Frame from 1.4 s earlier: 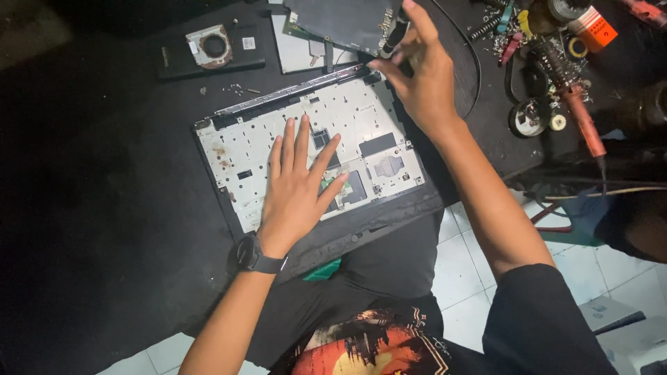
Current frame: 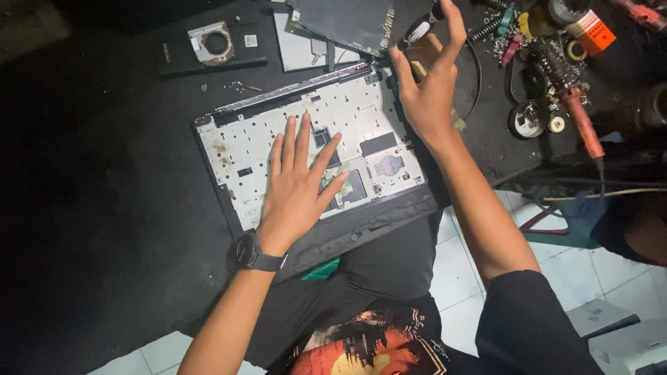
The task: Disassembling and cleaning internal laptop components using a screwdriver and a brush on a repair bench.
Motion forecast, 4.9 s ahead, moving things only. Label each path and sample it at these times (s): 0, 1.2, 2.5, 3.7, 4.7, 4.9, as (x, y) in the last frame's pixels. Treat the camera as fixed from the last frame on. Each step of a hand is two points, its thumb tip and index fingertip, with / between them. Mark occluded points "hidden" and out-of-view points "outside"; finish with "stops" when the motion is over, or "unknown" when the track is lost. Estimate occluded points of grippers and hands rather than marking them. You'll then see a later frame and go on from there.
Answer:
black and white screwdriver: (417, 31) (408, 31) (402, 33) (430, 141) (392, 147) (391, 147)
left hand: (347, 175)/(340, 132) (347, 175)/(339, 133) (347, 174)/(340, 132) (362, 167)/(367, 166) (245, 88)/(246, 71) (285, 174)/(278, 138)
right hand: (397, 45)/(443, 9) (391, 46)/(431, 9) (385, 51)/(424, 11) (407, 148)/(483, 120) (371, 159)/(422, 133) (374, 164)/(427, 136)

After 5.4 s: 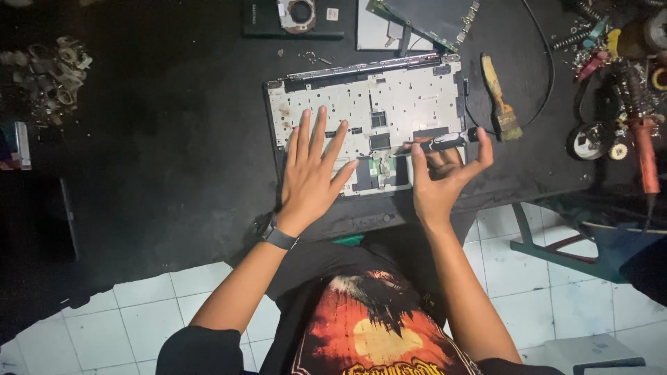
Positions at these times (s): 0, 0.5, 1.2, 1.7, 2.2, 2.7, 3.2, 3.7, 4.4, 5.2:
black and white screwdriver: (443, 142) (446, 145) (275, 42) (276, 39) hidden hidden hidden hidden hidden (277, 55)
left hand: (357, 161)/(347, 121) (358, 161)/(348, 122) (351, 156)/(335, 137) (350, 156)/(333, 138) (350, 156)/(330, 142) (351, 161)/(334, 145) (353, 160)/(336, 141) (353, 162)/(336, 146) (353, 163)/(335, 147) (355, 155)/(334, 137)
right hand: (422, 152)/(482, 137) (421, 155)/(489, 144) (271, 60)/(285, 12) (268, 61)/(282, 13) (269, 81)/(256, 51) (280, 82)/(251, 63) (267, 78)/(252, 50) (262, 79)/(253, 48) (264, 79)/(251, 49) (268, 74)/(267, 31)

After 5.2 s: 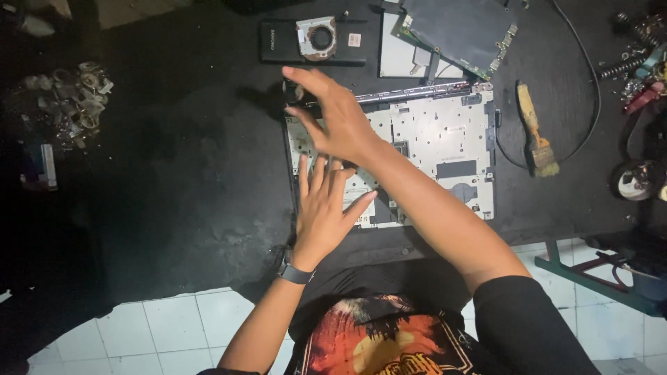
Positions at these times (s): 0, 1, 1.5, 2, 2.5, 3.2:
black and white screwdriver: (296, 93) (299, 95) (313, 74) (330, 63) (433, 15) (583, 243)
tiny metal screw: hidden hidden hidden (294, 114) (329, 99) hidden
left hand: (375, 195)/(353, 173) (374, 194)/(353, 175) (374, 195)/(357, 171) (299, 119)/(294, 105) (329, 102)/(328, 100) (360, 84)/(366, 73)
right hand: (287, 110)/(286, 71) (288, 110)/(287, 73) (297, 95)/(328, 46) (310, 77)/(357, 23) (396, 31)/(503, 1) (553, 240)/(637, 238)

